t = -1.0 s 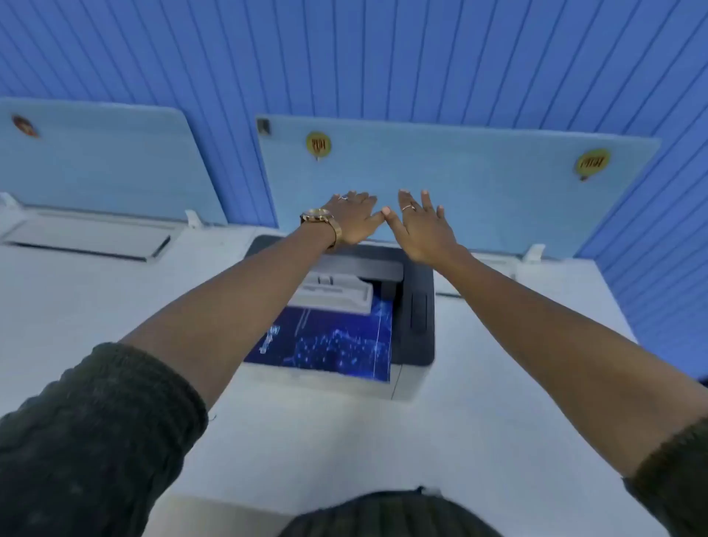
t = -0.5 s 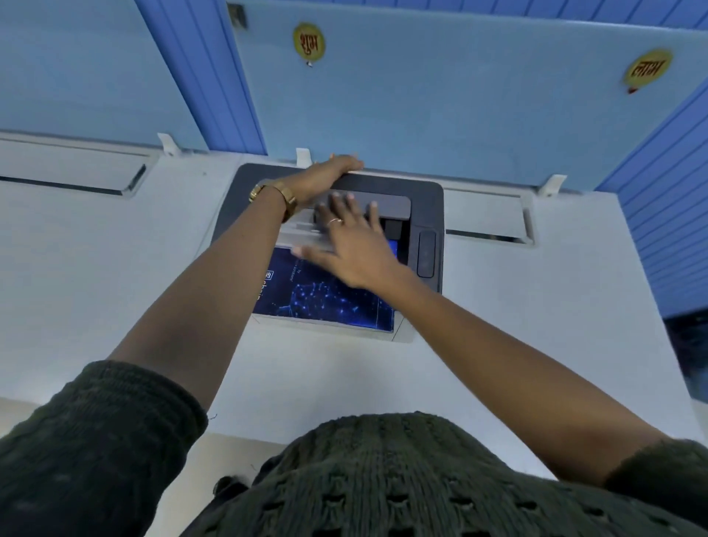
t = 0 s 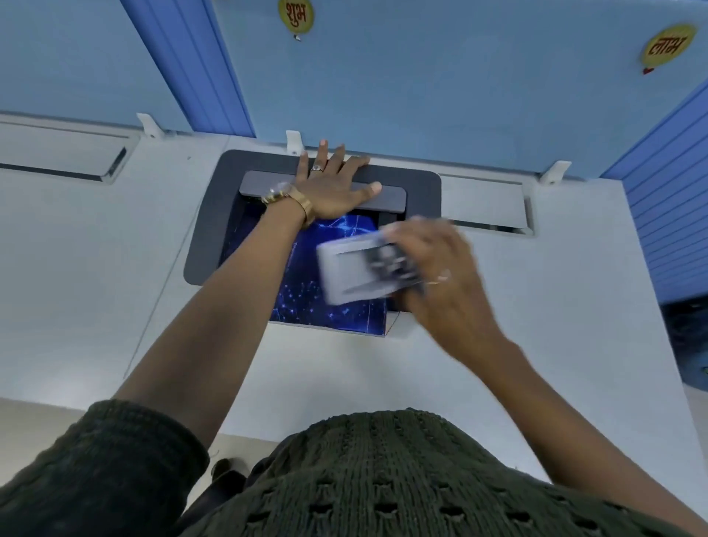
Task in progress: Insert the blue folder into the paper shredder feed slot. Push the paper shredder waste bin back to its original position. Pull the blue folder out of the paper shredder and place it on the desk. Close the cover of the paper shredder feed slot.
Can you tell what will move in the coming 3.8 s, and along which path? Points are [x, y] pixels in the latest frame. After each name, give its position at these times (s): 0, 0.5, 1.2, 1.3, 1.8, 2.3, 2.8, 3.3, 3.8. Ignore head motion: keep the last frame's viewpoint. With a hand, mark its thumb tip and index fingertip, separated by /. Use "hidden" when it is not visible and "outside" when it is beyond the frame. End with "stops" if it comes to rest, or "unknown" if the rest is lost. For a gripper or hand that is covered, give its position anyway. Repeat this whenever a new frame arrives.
light grey stapler-like device: [368, 267] [475, 255] stops
blue printed folder: [308, 277] [308, 277] [308, 277] [308, 277] [333, 318] [546, 316] [482, 305] [489, 314] [489, 314]
dark grey plastic cover flap: hidden hidden hidden hidden hidden [323, 255] [323, 255] [323, 255] [311, 242]
right hand: [397, 270]/[393, 224] [456, 265]/[453, 233] [439, 231]/[437, 210] [338, 308]/[346, 262] [375, 334]/[329, 317] [583, 362]/[539, 328] [491, 350]/[463, 317] [402, 255]/[392, 241] [326, 235]/[368, 201]

